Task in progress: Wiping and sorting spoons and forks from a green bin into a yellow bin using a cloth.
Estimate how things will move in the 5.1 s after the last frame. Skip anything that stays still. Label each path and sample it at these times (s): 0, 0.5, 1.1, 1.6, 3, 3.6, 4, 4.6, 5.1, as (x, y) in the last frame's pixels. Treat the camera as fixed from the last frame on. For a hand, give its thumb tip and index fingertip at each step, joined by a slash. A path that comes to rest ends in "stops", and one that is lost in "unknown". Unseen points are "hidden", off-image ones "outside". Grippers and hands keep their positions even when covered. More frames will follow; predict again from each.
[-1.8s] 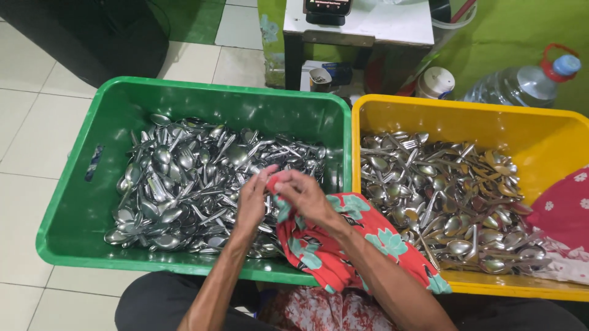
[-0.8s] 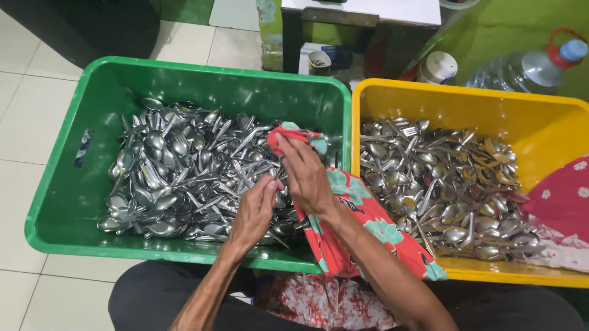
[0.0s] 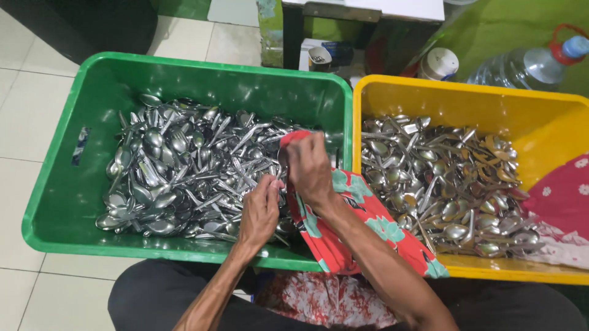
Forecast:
red floral cloth: (350, 221) (346, 223) (346, 231) (347, 229) (351, 223) (343, 224) (333, 221) (326, 209) (336, 226)
steel spoon: (280, 173) (294, 198) (263, 195) (251, 168) (276, 170) (273, 168) (250, 162) (247, 165) (236, 163)
left hand: (275, 184)/(285, 189) (286, 184)/(291, 200) (230, 157)/(244, 156) (237, 152)/(246, 149) (267, 184)/(278, 180) (264, 184)/(271, 176) (256, 174)/(266, 177) (272, 175)/(270, 185) (263, 170)/(255, 184)
right hand: (291, 144)/(293, 144) (282, 158)/(282, 155) (275, 166)/(263, 173) (269, 187)/(265, 198) (292, 148)/(290, 151) (311, 142)/(305, 143) (300, 159)/(292, 150) (322, 143)/(313, 135) (284, 199)/(274, 183)

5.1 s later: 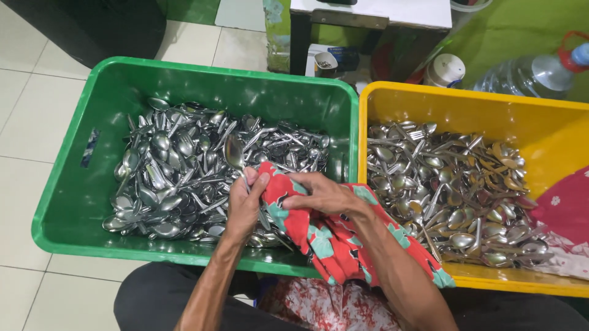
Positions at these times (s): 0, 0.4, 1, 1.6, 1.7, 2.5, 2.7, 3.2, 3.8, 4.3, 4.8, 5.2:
red floral cloth: (339, 230) (344, 226) (353, 224) (353, 224) (355, 220) (364, 227) (360, 229) (354, 230) (358, 236) (348, 241) (355, 239) (350, 240)
steel spoon: (240, 165) (251, 164) (276, 176) (284, 174) (285, 166) (261, 178) (255, 181) (222, 176) hidden hidden hidden hidden
left hand: (267, 172)/(258, 186) (254, 172)/(258, 182) (271, 185)/(285, 191) (275, 188)/(284, 180) (278, 188)/(285, 179) (252, 163)/(271, 154) (224, 156)/(251, 155) (182, 145)/(203, 145) (329, 176)/(332, 167) (245, 141)/(238, 136) (235, 123)/(232, 120) (229, 166)/(229, 175)
right hand: (287, 202)/(278, 186) (300, 165)/(302, 160) (281, 168)/(285, 166) (297, 147)/(295, 143) (306, 144)/(303, 140) (268, 188)/(260, 170) (277, 185)/(270, 178) (268, 203)/(272, 212) (266, 218)/(275, 215) (268, 212)/(275, 211) (272, 210)/(278, 210) (272, 206)/(272, 205)

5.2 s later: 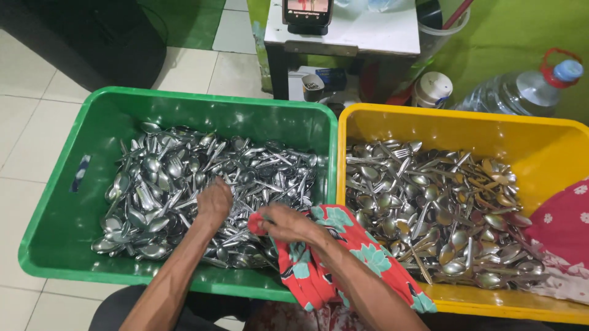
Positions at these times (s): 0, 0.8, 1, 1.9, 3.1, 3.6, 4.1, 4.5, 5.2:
red floral cloth: (339, 256) (337, 246) (338, 245) (337, 247) (340, 246) (338, 247) (338, 246) (337, 241) (327, 243)
steel spoon: hidden (257, 189) (260, 196) (267, 188) (269, 200) (258, 206) (265, 199) (265, 176) (267, 175)
left hand: (222, 183)/(222, 192) (244, 206)/(254, 211) (248, 208)/(260, 215) (248, 211)/(262, 217) (253, 215)/(261, 222) (250, 212)/(261, 214) (255, 213)/(262, 215) (244, 206)/(256, 209) (268, 207)/(267, 203)
right hand: (260, 224)/(261, 222) (279, 169)/(275, 163) (271, 182)/(265, 175) (297, 166)/(293, 160) (281, 171)/(276, 168) (265, 189)/(257, 184) (282, 180)/(275, 171) (297, 168)/(299, 164) (286, 181)/(282, 182)

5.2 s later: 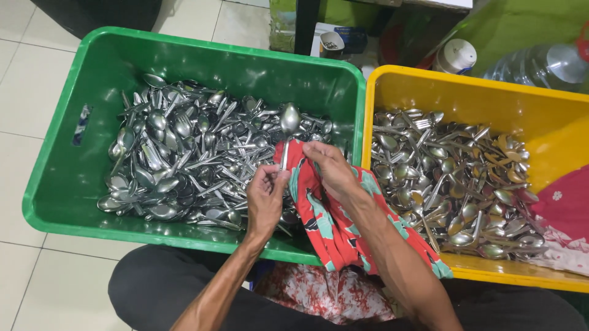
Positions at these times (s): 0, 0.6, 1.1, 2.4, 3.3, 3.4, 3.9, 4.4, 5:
red floral cloth: (342, 213) (349, 216) (345, 222) (355, 207) (344, 221) (343, 224) (350, 219) (349, 221) (363, 215)
steel spoon: (287, 140) (303, 135) (312, 154) (309, 229) (326, 156) (331, 155) (329, 167) (258, 137) (287, 167)
left hand: (287, 173)/(285, 170) (293, 172)/(291, 164) (310, 189)/(304, 188) (305, 186)/(308, 178) (313, 207)/(326, 198) (312, 210)/(327, 202) (281, 184)/(294, 167) (265, 163)/(279, 164) (285, 182)/(298, 190)
right hand: (304, 148)/(299, 148) (291, 155)/(294, 156) (332, 121)/(324, 130) (321, 259)/(312, 254) (332, 127)/(330, 148) (339, 126)/(336, 144) (342, 119)/(335, 132) (299, 185)/(293, 174) (297, 147)/(292, 139)

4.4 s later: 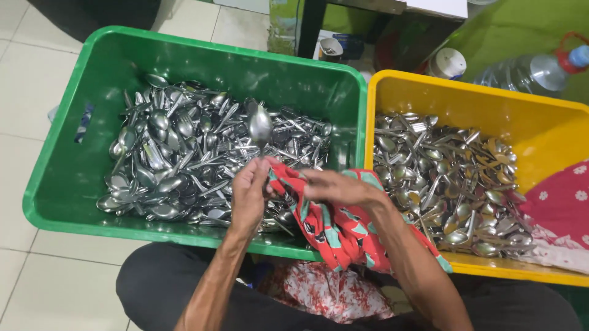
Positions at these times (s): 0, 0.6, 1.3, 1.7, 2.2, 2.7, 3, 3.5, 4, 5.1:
red floral cloth: (348, 221) (362, 215) (362, 215) (370, 222) (337, 213) (327, 208) (351, 210) (405, 225) (331, 204) (316, 222)
steel spoon: (260, 138) (288, 168) (281, 165) (440, 113) hidden hidden hidden hidden hidden hidden
left hand: (267, 164)/(281, 164) (286, 183)/(298, 190) (269, 180)/(278, 179) (402, 163)/(406, 135) (294, 185)/(280, 182) (266, 184)/(273, 179) (301, 223)/(313, 198) (387, 257)/(380, 248) (311, 182)/(308, 171) (169, 115)/(166, 112)
right hand: (301, 185)/(293, 175) (300, 149)/(295, 140) (295, 147)/(298, 144) (288, 160)/(293, 169) (295, 161)/(287, 150) (312, 164)/(311, 158) (379, 193)/(366, 170) (420, 217)/(398, 182) (319, 187)/(311, 174) (291, 159)/(288, 157)

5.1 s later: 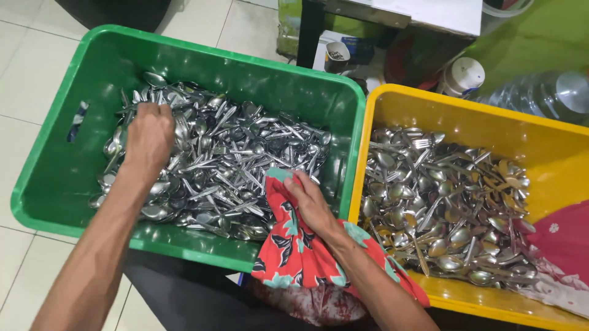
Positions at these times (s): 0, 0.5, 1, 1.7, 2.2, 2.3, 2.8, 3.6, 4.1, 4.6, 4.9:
red floral cloth: (308, 246) (312, 238) (312, 252) (328, 254) (323, 256) (323, 256) (330, 246) (333, 243) (333, 241) (330, 240) (329, 238)
steel spoon: hidden (238, 163) (255, 170) (289, 131) (261, 147) (250, 151) (271, 171) (265, 175) (267, 188) (276, 191) (273, 185)
left hand: (168, 121)/(165, 118) (235, 148)/(232, 150) (250, 145)/(249, 147) (297, 220)/(293, 234) (274, 165)/(289, 164) (255, 157)/(272, 154) (258, 187)/(272, 195) (258, 198)/(271, 198) (264, 201)/(275, 207) (267, 205)/(278, 211) (261, 202)/(275, 204)
right hand: (287, 179)/(286, 173) (304, 165)/(292, 151) (266, 194)/(274, 204) (296, 174)/(299, 191) (281, 187)/(284, 199) (287, 190)/(286, 199) (284, 168)/(288, 160) (294, 165)/(294, 158) (273, 174)/(269, 171) (287, 164)/(286, 158) (287, 165)/(290, 163)

